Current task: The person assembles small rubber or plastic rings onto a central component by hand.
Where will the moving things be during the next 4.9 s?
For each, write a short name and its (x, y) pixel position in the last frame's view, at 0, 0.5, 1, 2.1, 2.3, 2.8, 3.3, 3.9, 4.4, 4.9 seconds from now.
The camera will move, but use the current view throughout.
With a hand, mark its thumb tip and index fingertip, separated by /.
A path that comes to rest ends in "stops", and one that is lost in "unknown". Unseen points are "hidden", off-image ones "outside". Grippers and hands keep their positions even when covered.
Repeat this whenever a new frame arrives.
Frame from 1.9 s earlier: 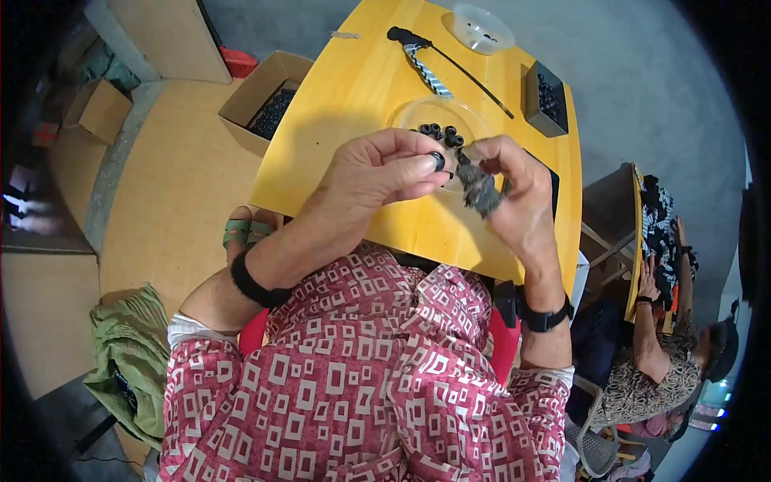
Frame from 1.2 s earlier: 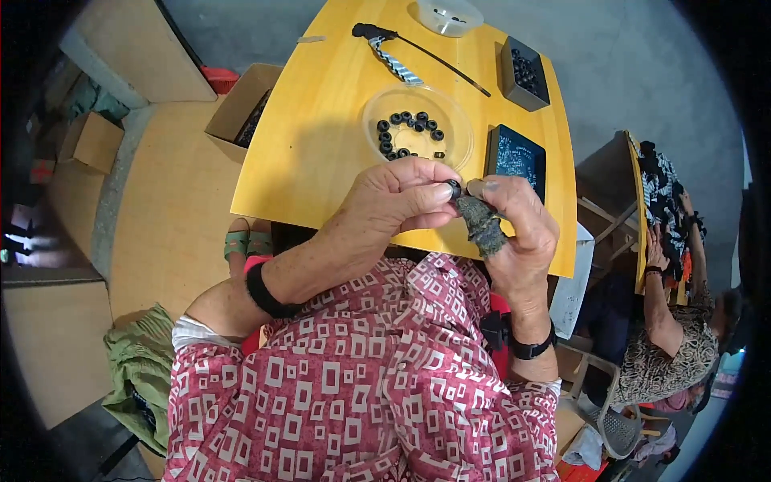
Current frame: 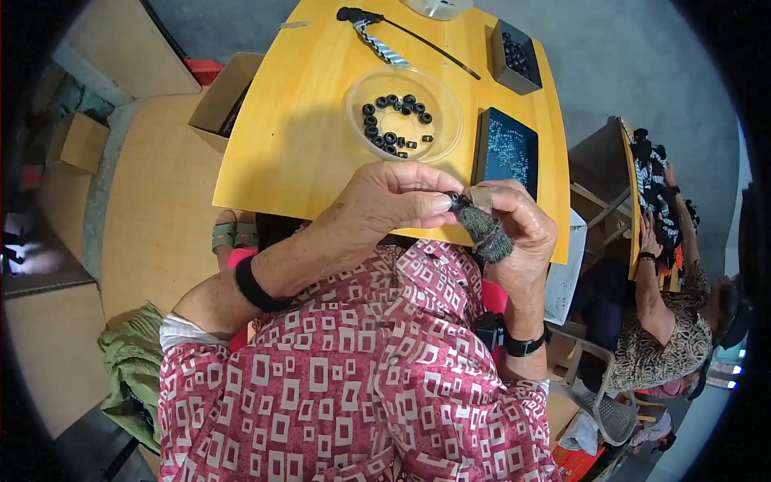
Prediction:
black plastic ring: (453, 201) (455, 208) (458, 212) (450, 215) (456, 217) (456, 224) (458, 223) (457, 218) (463, 203) (462, 196)
small black plastic insert: (465, 200) (478, 208) (470, 211) (461, 216) (466, 217) (465, 226) (468, 225) (464, 221) hidden hidden
left hand: (446, 201)/(457, 191) (448, 207)/(456, 195) (447, 211)/(455, 200) (445, 221)/(451, 204) (447, 223)/(454, 205) (448, 230)/(455, 212) (450, 233)/(459, 210) (451, 227)/(460, 193) (455, 203)/(453, 180) (454, 191)/(453, 172)
right hand: (465, 220)/(477, 199) (477, 225)/(486, 204) (466, 232)/(482, 208) (459, 237)/(472, 219) (466, 234)/(481, 216) (461, 243)/(478, 227) (467, 241)/(484, 222) (460, 237)/(475, 224) (452, 219)/(474, 199) (453, 210)/(473, 192)

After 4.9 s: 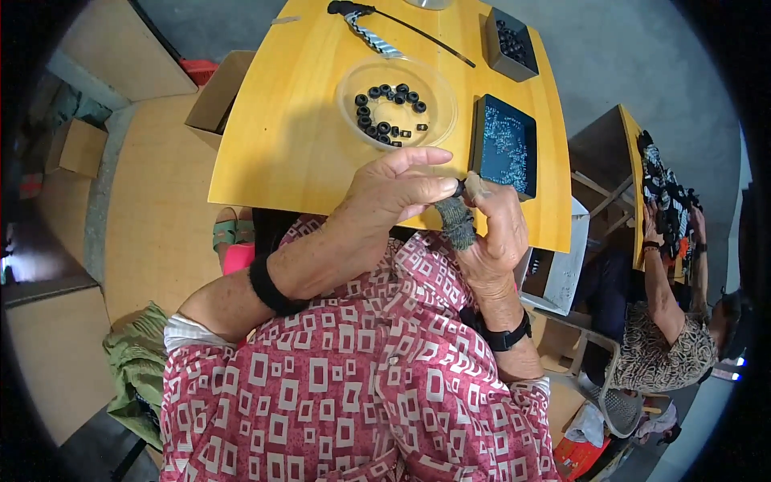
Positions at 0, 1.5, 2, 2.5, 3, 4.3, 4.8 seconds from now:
black plastic ring: (458, 188) (457, 199) (460, 195) (455, 202) (444, 202) (493, 190) (535, 180)
left hand: (449, 183)/(449, 163) (457, 186)/(462, 193) (452, 188)/(459, 192) (448, 183)/(457, 190) (471, 152)/(491, 174) (438, 145)/(458, 163) (507, 171)/(520, 173)
right hand: (450, 202)/(469, 183) (459, 215)/(473, 199) (474, 213)/(476, 180) (467, 216)/(472, 191) (449, 213)/(458, 187) (479, 196)/(499, 177) (518, 181)/(547, 160)

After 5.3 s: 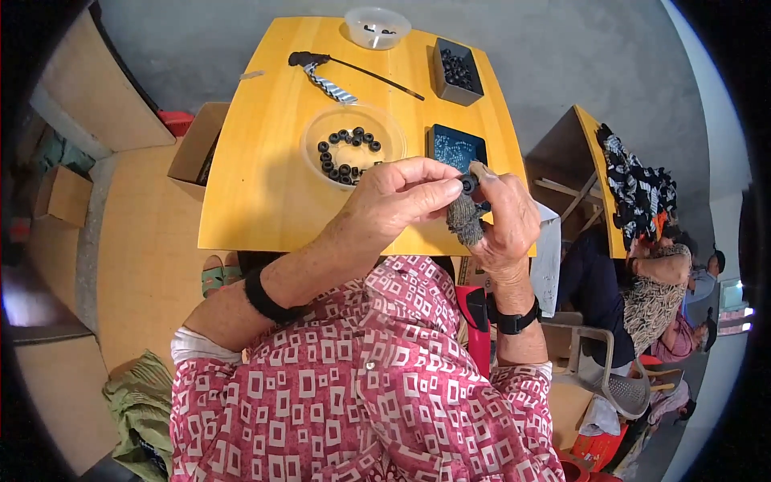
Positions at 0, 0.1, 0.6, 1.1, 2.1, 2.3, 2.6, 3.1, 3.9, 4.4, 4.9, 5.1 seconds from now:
black plastic ring: (467, 184) (464, 184) (463, 186) (454, 184) (445, 173) (457, 141) hidden hidden hidden hidden hidden hidden
left hand: (448, 182)/(461, 185) (446, 181)/(458, 185) (442, 178)/(457, 188) (439, 173)/(449, 184) (423, 167)/(435, 176) (399, 165)/(413, 174) (380, 167)/(394, 174) (348, 149)/(366, 148) (323, 128)/(338, 126) (328, 132)/(342, 128) (362, 169)/(379, 164) (373, 188)/(386, 182)
right hand: (453, 196)/(475, 167) (450, 194)/(472, 166) (447, 201)/(470, 171) (456, 200)/(467, 177) (447, 190)/(459, 158) (454, 160)/(458, 134) (423, 63)/(416, 59) (402, 53)/(399, 54) (389, 145)/(376, 133) (382, 149)/(366, 134) (391, 187)/(393, 172) (399, 221)/(397, 202)

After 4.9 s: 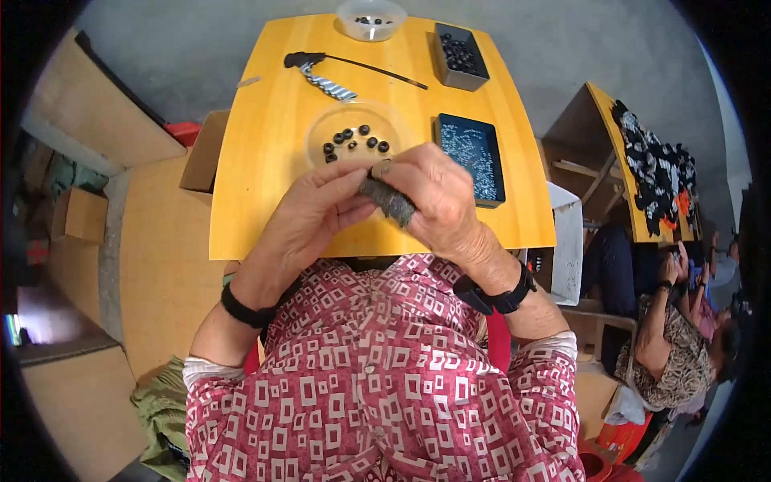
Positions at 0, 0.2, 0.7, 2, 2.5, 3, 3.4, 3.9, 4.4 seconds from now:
black plastic ring: hidden hidden (390, 200) (394, 198) (402, 199) (405, 196) (406, 199) (414, 203) (412, 207)
tiny metal spring: hidden hidden hidden hidden hidden hidden hidden (479, 150) (419, 211)
left hand: (356, 171)/(375, 164) (370, 189)/(385, 181) (380, 197)/(389, 186) (381, 193)/(392, 188) (391, 195)/(404, 184) (391, 190)/(402, 186) (393, 193)/(404, 191) (398, 200)/(407, 192) (398, 204)/(409, 191)
right hand: (387, 188)/(387, 173) (400, 221)/(394, 203) (497, 167)/(480, 157) (477, 168)/(463, 156) (474, 159)/(469, 153) (492, 156)/(484, 145) (487, 150)/(483, 146) (489, 152)/(486, 148) (428, 234)/(432, 212)

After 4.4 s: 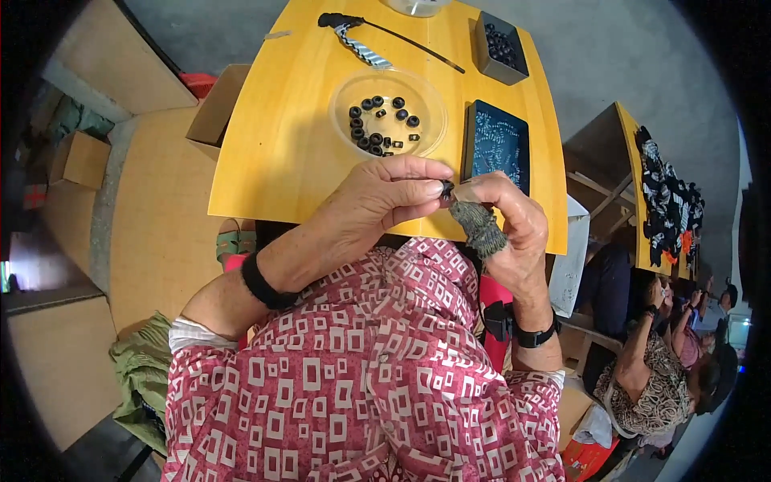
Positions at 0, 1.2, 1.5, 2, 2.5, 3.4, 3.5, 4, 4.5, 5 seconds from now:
left hand: (433, 184)/(443, 172) (430, 197)/(432, 169) (428, 192)/(431, 181) (435, 202)/(443, 190) (432, 207)/(445, 184) (429, 205)/(438, 194) (428, 206)/(440, 192) (428, 204)/(436, 192) (424, 186)/(436, 186) (426, 189)/(440, 191)
right hand: (457, 220)/(467, 199) (442, 214)/(454, 199) (437, 212)/(452, 198) (456, 203)/(460, 193) (447, 206)/(454, 198) (443, 218)/(449, 207) (449, 213)/(453, 203) (443, 212)/(457, 199) (456, 208)/(462, 192) (441, 214)/(455, 192)

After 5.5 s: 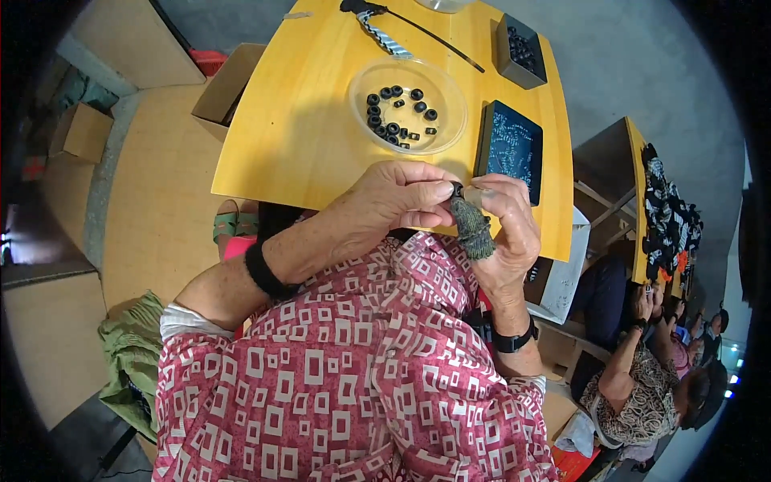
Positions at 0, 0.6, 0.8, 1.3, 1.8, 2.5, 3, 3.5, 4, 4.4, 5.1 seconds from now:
black plastic ring: (455, 189) (430, 181) (398, 149) (383, 125) (406, 146) (433, 176) (434, 177) (432, 179) (436, 186) stops
small black plastic insert: (399, 104) (399, 104) (399, 104) hidden hidden (446, 174) (445, 176) (444, 180) (447, 187) stops
left hand: (445, 185)/(456, 186) (422, 185)/(432, 175) (386, 147)/(400, 140) (364, 125)/(382, 115) (394, 148)/(407, 136) (422, 176)/(433, 165) (421, 176)/(434, 166) (418, 178)/(436, 172) (423, 183)/(439, 180) (421, 185)/(436, 180) (424, 190)/(436, 183)
right hand: (452, 214)/(474, 196) (436, 212)/(447, 190) (482, 141)/(488, 117) (427, 109)/(413, 99) (436, 160)/(432, 142) (458, 192)/(462, 173) (448, 195)/(456, 176) (448, 199)/(453, 181) (448, 208)/(460, 190) (457, 210)/(466, 194) (456, 210)/(467, 193)

